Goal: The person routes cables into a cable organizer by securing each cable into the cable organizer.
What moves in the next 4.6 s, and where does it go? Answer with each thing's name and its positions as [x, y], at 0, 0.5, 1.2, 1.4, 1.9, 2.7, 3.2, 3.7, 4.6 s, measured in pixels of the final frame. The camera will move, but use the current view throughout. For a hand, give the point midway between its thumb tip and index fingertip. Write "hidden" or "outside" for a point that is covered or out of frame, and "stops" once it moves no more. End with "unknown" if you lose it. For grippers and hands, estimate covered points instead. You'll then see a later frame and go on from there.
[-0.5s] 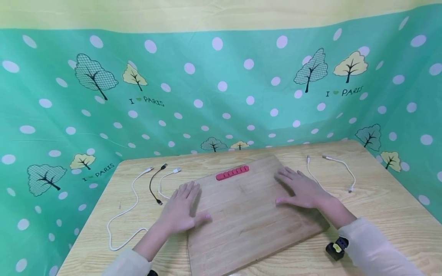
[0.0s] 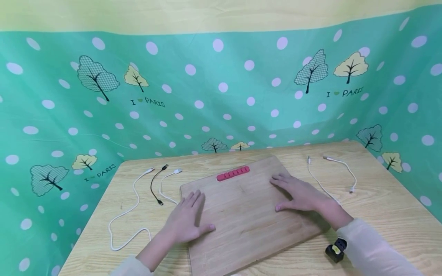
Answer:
wooden board with red cable organizer: [249, 212] [249, 212] [249, 211] [249, 210] [249, 209] [247, 204] stops
right hand: [271, 195] [272, 195] [271, 196] [272, 196] [272, 196] [273, 195] [272, 195] [273, 194] [253, 196]

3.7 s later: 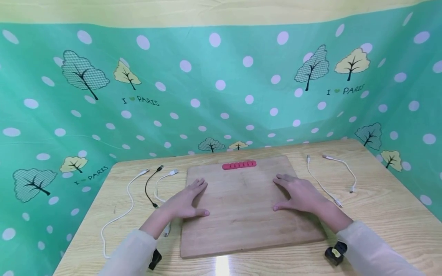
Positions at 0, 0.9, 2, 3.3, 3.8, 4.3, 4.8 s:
short white USB cable: [162, 200] [162, 200] [163, 207] [158, 210] [162, 211] [170, 211] [180, 196]
left hand: [205, 199] [177, 178] [161, 180] [157, 176] [159, 173] [164, 166] [180, 153]
right hand: [272, 195] [252, 198] [214, 201] [172, 207] [169, 212] [168, 213] [177, 205]

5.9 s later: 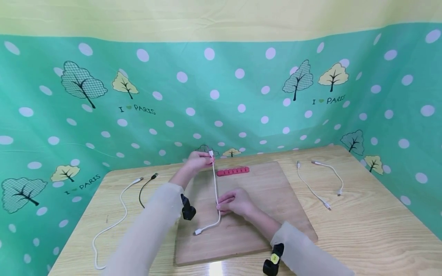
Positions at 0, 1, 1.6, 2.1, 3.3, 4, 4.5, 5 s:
short white USB cable: [217, 197] [228, 194] [230, 192] [231, 194] [240, 206] [237, 194] stops
left hand: [210, 159] [221, 164] [222, 167] [222, 166] [211, 167] [173, 170] [151, 176] [145, 182]
right hand: [214, 206] [227, 209] [229, 210] [229, 211] [230, 209] [213, 204] [202, 205] [195, 207]

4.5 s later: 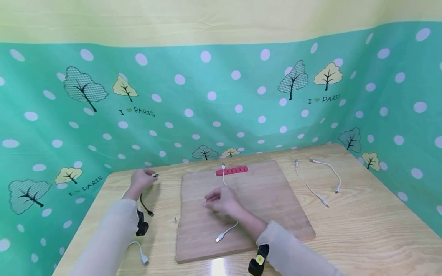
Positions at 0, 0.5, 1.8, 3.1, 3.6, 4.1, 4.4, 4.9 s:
short black USB cable: [141, 198] [142, 198] [149, 199] [187, 178] [212, 174] [227, 175] [232, 180] [232, 182]
left hand: [151, 177] [146, 182] [152, 183] [187, 158] [206, 153] [219, 154] [223, 159] [225, 163]
right hand: [202, 204] [195, 205] [164, 212] [184, 197] [210, 193] [228, 195] [232, 201] [233, 204]

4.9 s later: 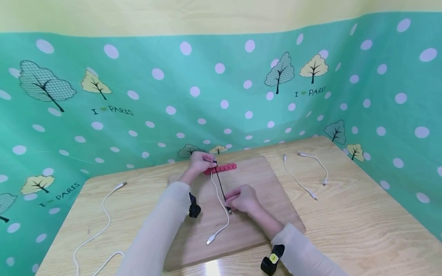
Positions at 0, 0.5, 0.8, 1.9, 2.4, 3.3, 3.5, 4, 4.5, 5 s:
long white USB cable: [93, 238] [93, 238] [93, 238] [93, 238] [93, 238] [103, 227] [107, 228] [102, 244] [106, 262] hidden
left hand: [213, 162] [210, 163] [211, 162] [158, 170] [125, 180] [107, 196] [109, 193] [112, 184] [119, 176] [136, 169]
right hand: [222, 204] [222, 205] [221, 203] [200, 199] [188, 201] [181, 203] [179, 204] [176, 206] [174, 207] [172, 210]

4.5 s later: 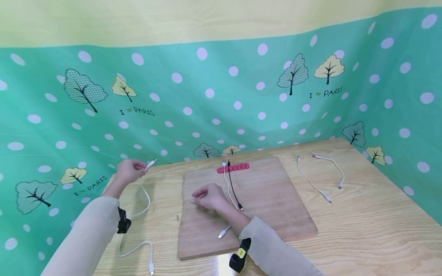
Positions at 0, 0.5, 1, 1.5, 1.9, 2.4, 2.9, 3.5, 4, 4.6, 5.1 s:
long white USB cable: [135, 215] [146, 212] [163, 206] [182, 200] [193, 204] [213, 204] [223, 203] [225, 208] [227, 210] [233, 212] [237, 214]
left hand: [142, 171] [156, 164] [171, 159] [187, 151] [205, 148] [225, 147] [229, 149] [230, 155] [230, 158] stops
right hand: [189, 200] [187, 203] [188, 195] [195, 185] [209, 188] [231, 188] [239, 188] [240, 192] [240, 194] stops

